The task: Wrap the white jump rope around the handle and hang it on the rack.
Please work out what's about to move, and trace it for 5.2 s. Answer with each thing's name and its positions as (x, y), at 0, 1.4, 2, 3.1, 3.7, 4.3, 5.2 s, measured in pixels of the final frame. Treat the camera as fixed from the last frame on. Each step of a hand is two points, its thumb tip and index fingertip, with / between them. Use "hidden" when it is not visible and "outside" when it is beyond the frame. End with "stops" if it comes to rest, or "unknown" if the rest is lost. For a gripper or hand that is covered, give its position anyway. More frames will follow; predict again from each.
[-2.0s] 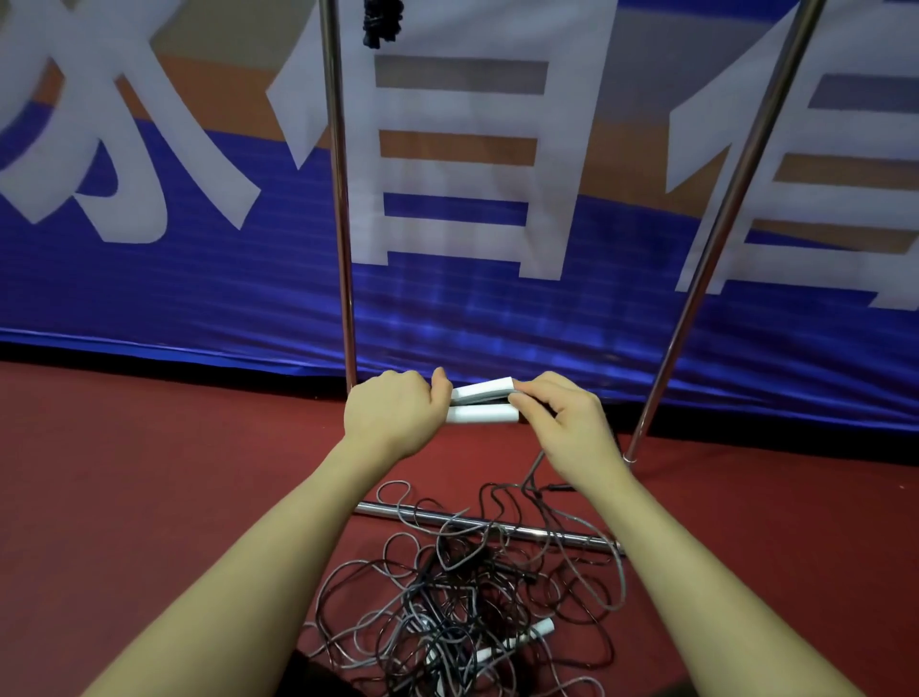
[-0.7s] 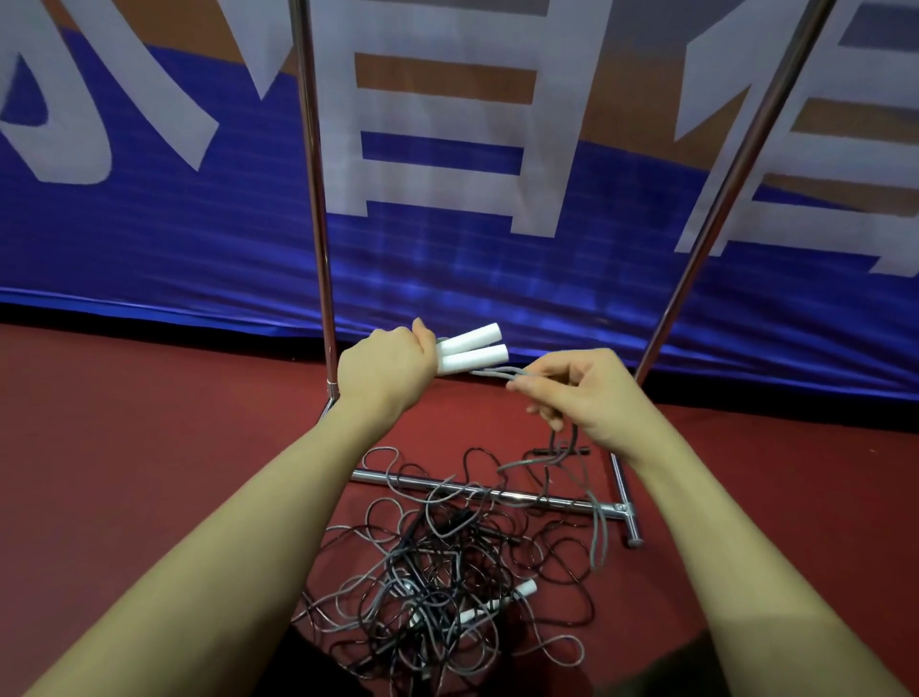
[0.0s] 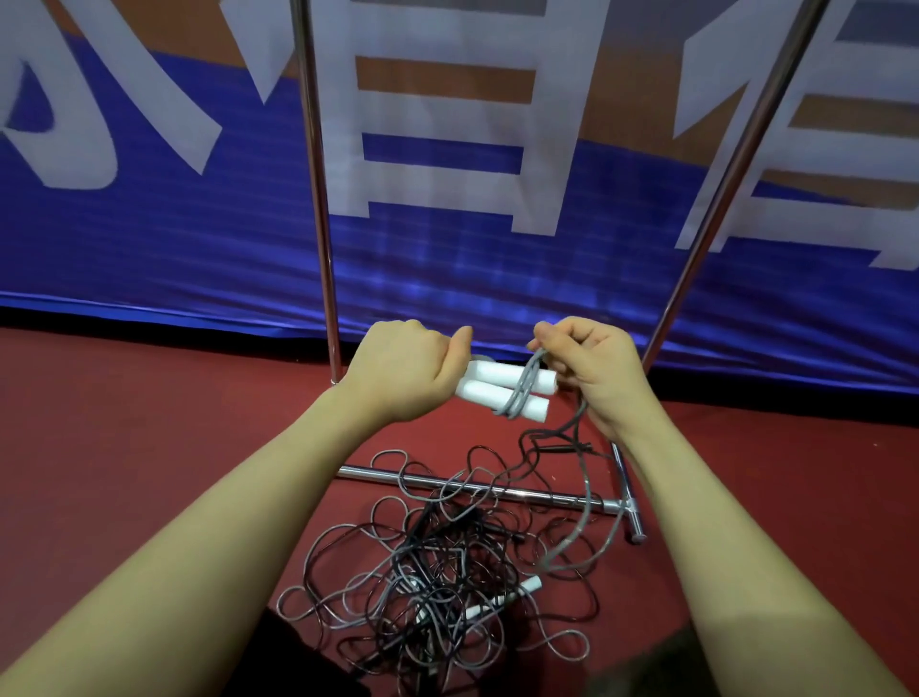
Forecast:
gray jump rope with white handles: (488, 384) (483, 393) (478, 339) (474, 394) (508, 401) (449, 316) (482, 426)
left hand: (469, 330)/(424, 374) (456, 342)/(421, 380) (446, 306)/(428, 345) (450, 343)/(429, 365) (485, 334)/(440, 373) (389, 305)/(399, 332) (471, 358)/(430, 389)
right hand: (534, 325)/(535, 350) (506, 353)/(533, 371) (528, 308)/(518, 339) (485, 373)/(507, 402) (522, 327)/(543, 365) (463, 355)/(441, 380) (485, 398)/(496, 403)

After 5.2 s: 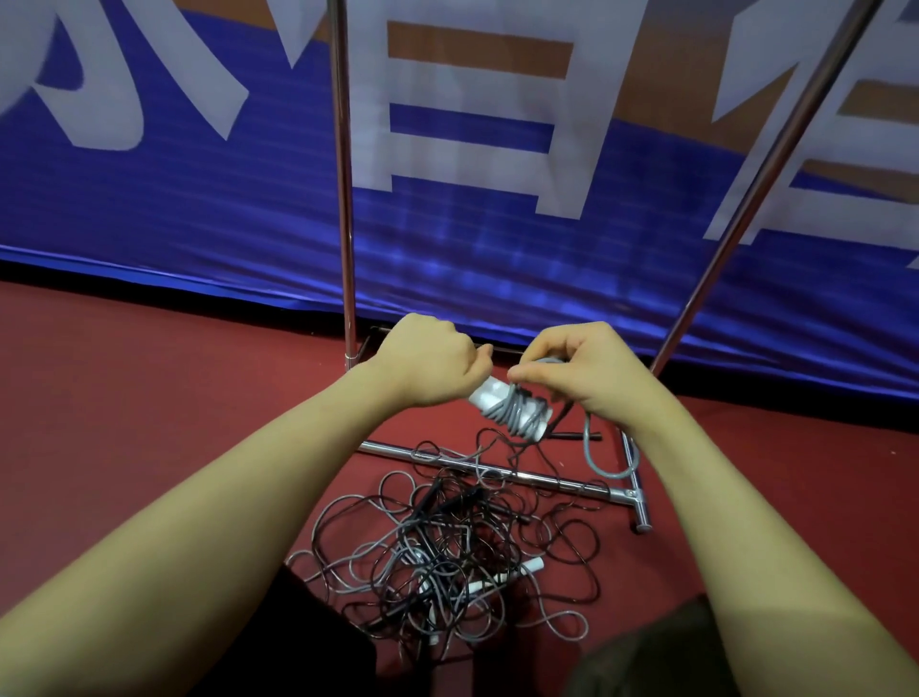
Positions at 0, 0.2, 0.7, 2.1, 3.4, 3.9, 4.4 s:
gray jump rope with white handles: (500, 402) (510, 408) (488, 350) (511, 388) (474, 292) (461, 290) (430, 312)
left hand: (492, 334)/(448, 364) (496, 338)/(442, 367) (480, 302)/(440, 338) (499, 321)/(459, 358) (422, 299)/(415, 287) (419, 310)/(409, 248) (383, 295)/(373, 319)
right hand: (505, 374)/(516, 379) (511, 374)/(525, 379) (511, 348)/(513, 358) (515, 333)/(525, 357) (494, 346)/(482, 368) (494, 349)/(475, 370) (464, 363)/(458, 378)

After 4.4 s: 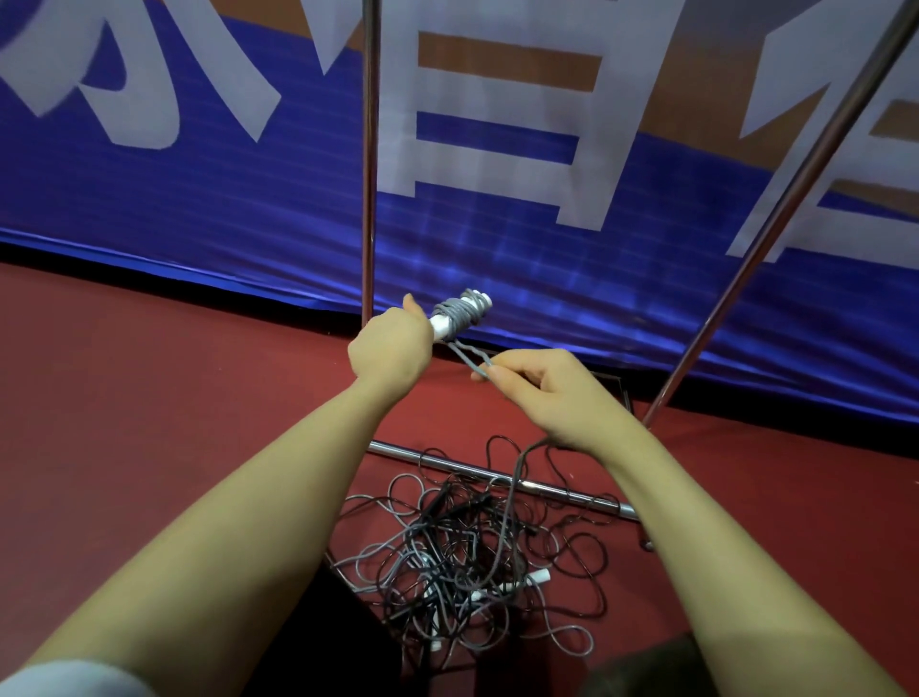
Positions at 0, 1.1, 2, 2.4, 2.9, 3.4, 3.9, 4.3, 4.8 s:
gray jump rope with white handles: (451, 318) (534, 357) (459, 316) (497, 371) (528, 360) (487, 288) (488, 339) (511, 381) (539, 403)
left hand: (405, 299)/(393, 322) (506, 292)/(475, 344) (403, 300)/(398, 299) (478, 317)/(447, 349) (516, 298)/(472, 337) (446, 304)/(438, 301) (457, 293)/(433, 321) (489, 327)/(453, 365) (526, 335)/(493, 369)
right hand: (483, 370)/(476, 384) (548, 320)/(551, 347) (468, 373)/(467, 400) (529, 325)/(532, 353) (540, 316)/(552, 341) (510, 336)/(487, 362) (484, 382)/(477, 403) (522, 348)/(533, 367) (537, 344)/(557, 354)

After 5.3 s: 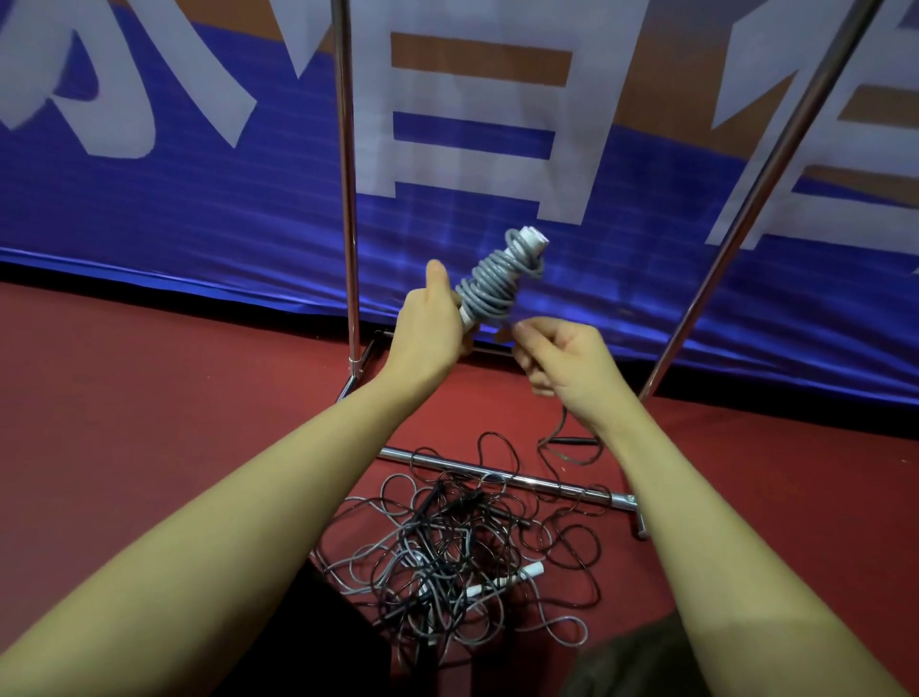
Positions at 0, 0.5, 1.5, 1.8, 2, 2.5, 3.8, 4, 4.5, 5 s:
gray jump rope with white handles: (490, 287) (464, 306) (514, 380) (515, 397) (519, 373) (473, 294) (476, 359) (478, 364) (526, 293) (515, 290)
left hand: (459, 269)/(453, 303) (407, 283)/(411, 299) (501, 325)/(475, 346) (506, 340)/(475, 352) (497, 312)/(480, 334) (408, 261)/(431, 304) (459, 299)/(438, 327) (461, 300)/(439, 326) (503, 297)/(493, 280) (512, 315)/(513, 278)
right hand: (512, 324)/(507, 348) (458, 373)/(449, 385) (513, 337)/(534, 343) (527, 340)/(526, 339) (524, 334)/(525, 336) (471, 364)/(455, 371) (478, 353)/(510, 342) (478, 364)/(479, 325) (542, 301)/(548, 277) (539, 299)/(532, 291)

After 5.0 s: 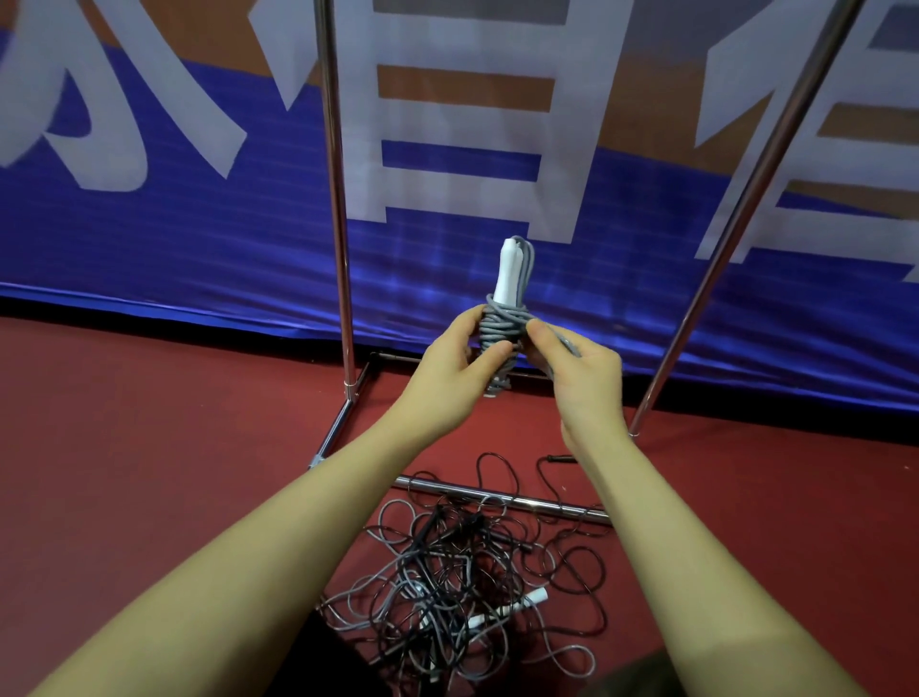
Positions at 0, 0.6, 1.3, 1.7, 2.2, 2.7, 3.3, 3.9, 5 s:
gray jump rope with white handles: (504, 318) (492, 324) (479, 338) (499, 336) (502, 318) (495, 328) (508, 356) (505, 323) (503, 346)
left hand: (502, 342)/(502, 306) (503, 311)/(492, 343) (486, 291)/(478, 355) (525, 357)/(492, 341) (505, 328)/(477, 293) (527, 353)/(482, 325) (526, 380)/(491, 341) (518, 334)/(500, 332) (488, 316)/(517, 356)
right hand: (528, 326)/(520, 319) (537, 327)/(531, 339) (549, 324)/(544, 325) (565, 320)/(557, 326) (560, 317)/(553, 326) (556, 322)/(553, 333) (583, 308)/(578, 311) (580, 312)/(575, 309) (548, 319)/(560, 331)

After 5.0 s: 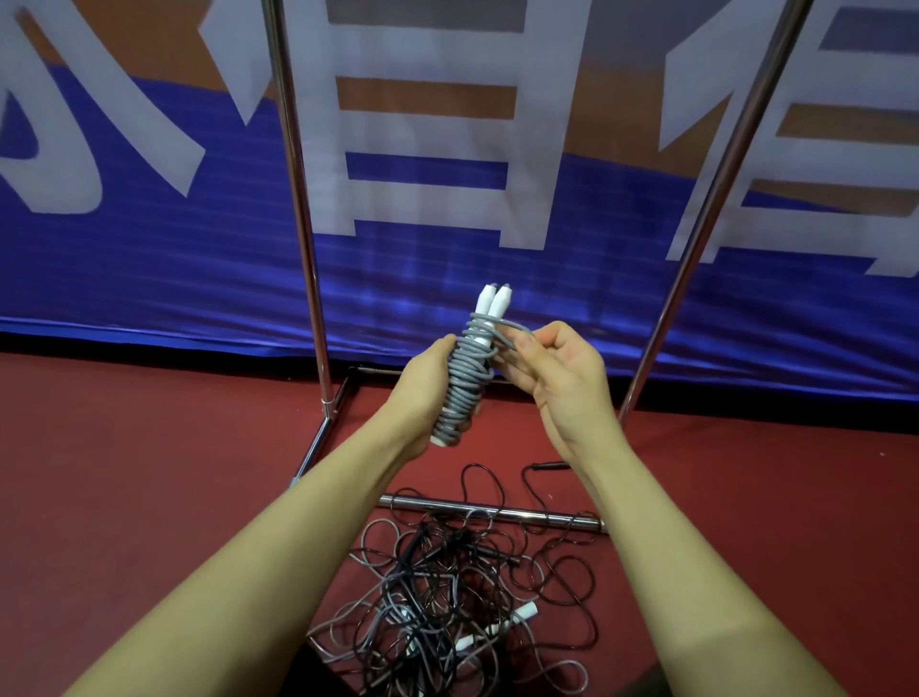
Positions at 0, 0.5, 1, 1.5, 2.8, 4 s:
gray jump rope with white handles: (471, 364) (483, 339) (486, 334) (485, 355) (480, 374) (478, 378)
left hand: (455, 332)/(486, 373) (508, 347)/(479, 348) (500, 334)/(478, 323) (487, 334)/(491, 350) (493, 314)/(481, 389) (515, 324)/(493, 356)
right hand: (516, 334)/(528, 347) (527, 324)/(536, 335) (520, 327)/(529, 339) (517, 329)/(529, 341) (492, 336)/(511, 317) (516, 330)/(521, 334)

